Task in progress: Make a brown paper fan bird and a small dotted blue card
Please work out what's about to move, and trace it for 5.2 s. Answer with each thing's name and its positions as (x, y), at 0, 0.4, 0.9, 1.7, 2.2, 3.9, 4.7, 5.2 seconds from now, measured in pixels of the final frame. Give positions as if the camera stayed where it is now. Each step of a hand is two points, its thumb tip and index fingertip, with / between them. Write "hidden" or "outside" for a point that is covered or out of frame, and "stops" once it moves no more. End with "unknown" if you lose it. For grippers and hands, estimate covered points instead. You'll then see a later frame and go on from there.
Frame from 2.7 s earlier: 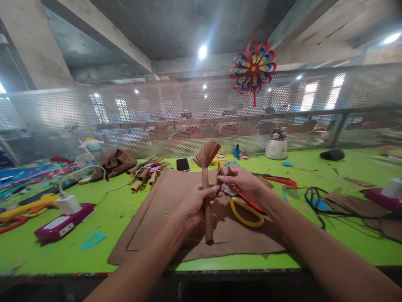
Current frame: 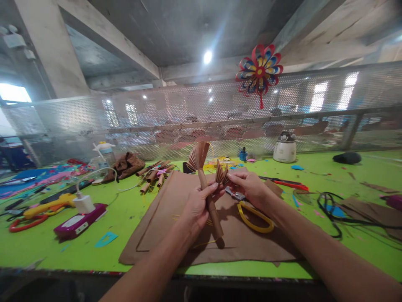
small pleated brown paper fan: (221, 174) (222, 177) (221, 177) (222, 177) (222, 177) (225, 177) (225, 183) (223, 180)
left hand: (218, 186)/(217, 184) (218, 186)/(218, 184) (219, 187)/(218, 185) (220, 188)/(222, 184) (220, 188)/(222, 185) (224, 191)/(218, 188) (220, 188)/(223, 186) (225, 190)/(220, 187)

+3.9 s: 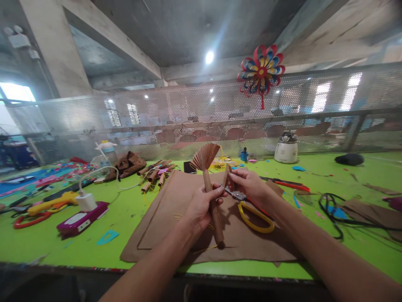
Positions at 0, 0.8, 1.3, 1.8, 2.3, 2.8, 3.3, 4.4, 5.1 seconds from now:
small pleated brown paper fan: (226, 176) (226, 183) (224, 179) (225, 180) (225, 182) (229, 187) (240, 182) (271, 175) (237, 183)
left hand: (225, 190)/(219, 188) (221, 187)/(224, 186) (226, 190)/(221, 186) (226, 191)/(222, 187) (213, 184)/(218, 184) (211, 183)/(214, 183) (210, 183)/(211, 183) (213, 187)/(212, 184) (211, 185)/(214, 186)
right hand: (228, 176)/(229, 181) (231, 174)/(231, 178) (231, 172)/(233, 180) (229, 175)/(234, 182) (229, 175)/(235, 181) (230, 181)/(236, 187) (243, 177)/(244, 183) (270, 162)/(271, 161) (236, 178)/(240, 180)

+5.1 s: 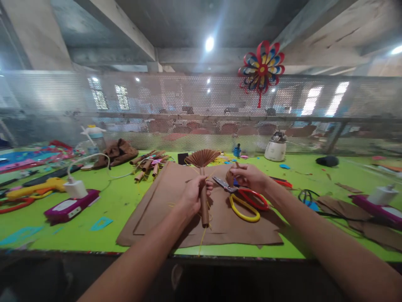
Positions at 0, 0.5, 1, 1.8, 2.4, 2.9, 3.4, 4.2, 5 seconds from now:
brown paper tube with pleated fan tail: (203, 185) (202, 180) (211, 186) (225, 176) (224, 174) (222, 175) (224, 176) (211, 171) (214, 172)
small pleated brown paper fan: (231, 177) (226, 185) (225, 173) hidden hidden hidden hidden (233, 163) (234, 164)
left hand: (206, 178)/(209, 178) (204, 174)/(205, 174) (209, 170)/(220, 181) (227, 188)/(226, 191) (225, 186)/(225, 189) (225, 183)/(227, 185) (220, 180)/(222, 184) (209, 175)/(218, 174) (218, 177)/(220, 178)
right hand: (230, 172)/(233, 174) (226, 182)/(230, 181) (214, 171)/(221, 176) (229, 163)/(234, 169) (228, 165)/(233, 169) (225, 168)/(228, 171) (225, 166)/(230, 170) (227, 170)/(227, 164) (229, 173)/(223, 163)

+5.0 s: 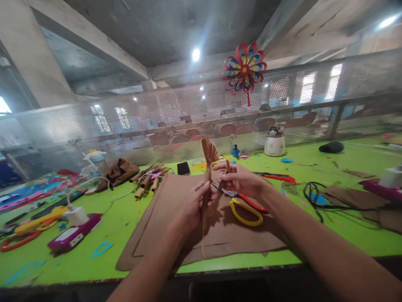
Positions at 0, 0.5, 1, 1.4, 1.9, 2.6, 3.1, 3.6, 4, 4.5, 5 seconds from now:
brown paper tube with pleated fan tail: (207, 180) (205, 182) (198, 181) (198, 182) (195, 182) (193, 181) (187, 182) (195, 182) stops
small pleated brown paper fan: (226, 169) (223, 173) (211, 179) (212, 176) (206, 177) (204, 177) (196, 172) (206, 179) (208, 181) (207, 182) (206, 188)
blue hot glue gun: (232, 190) (232, 190) (232, 190) (232, 190) (232, 190) (232, 190) (232, 190) (236, 183) (234, 170) (231, 168) (219, 181)
left hand: (212, 185)/(215, 186) (220, 195)/(217, 185) (212, 192)/(207, 181) (212, 192)/(209, 183) (210, 190)/(205, 182) (208, 188)/(205, 183) (200, 185)/(195, 180) (207, 192)/(203, 186) stops
right hand: (221, 179)/(215, 170) (216, 182)/(216, 176) (214, 176)/(217, 181) (208, 188)/(214, 190) (217, 182)/(217, 180) (213, 173)/(205, 183) (222, 178)/(225, 185) (244, 186)/(243, 185) (244, 177)/(242, 171) (236, 168)/(229, 171) (223, 182)/(222, 192)

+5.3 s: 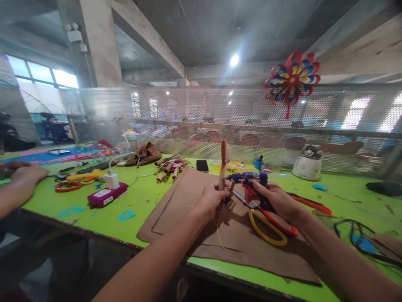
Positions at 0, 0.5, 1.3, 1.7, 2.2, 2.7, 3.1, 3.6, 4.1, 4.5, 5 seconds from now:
blue hot glue gun: (254, 182) (254, 182) (255, 182) (255, 181) (254, 182) (255, 181) (255, 181) (255, 181) (256, 181) (258, 181) (266, 181)
right hand: (253, 183)/(248, 197) (252, 183)/(250, 197) (252, 182)/(252, 195) (252, 182)/(254, 197) (251, 183)/(253, 199) (251, 182)/(253, 198) (252, 183)/(253, 198) (251, 184)/(252, 198) (252, 182)/(254, 198) (254, 182)/(255, 197) (264, 188)/(267, 188)

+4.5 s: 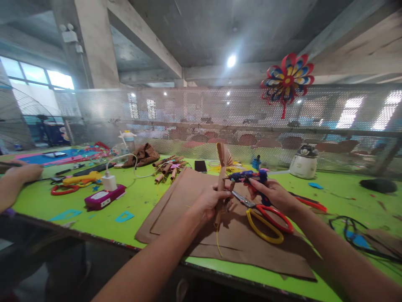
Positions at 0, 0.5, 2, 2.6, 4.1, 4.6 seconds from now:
brown paper tube with pleated fan tail: (221, 181) (219, 182) (228, 182) (236, 185) (239, 186) (239, 185)
small pleated brown paper fan: (231, 186) (231, 181) (240, 182) (247, 175) stops
blue hot glue gun: (255, 180) (263, 181) (283, 203) stops
left hand: (232, 196)/(230, 189) (230, 193)/(228, 186) (241, 199)/(236, 194) (246, 205)/(242, 200) (246, 208)/(244, 204) (245, 209)/(243, 203)
right hand: (251, 182)/(253, 197) (262, 188)/(265, 187) (236, 191)/(240, 197) (241, 186)/(241, 188) (239, 189)/(243, 191) (239, 189)/(242, 191)

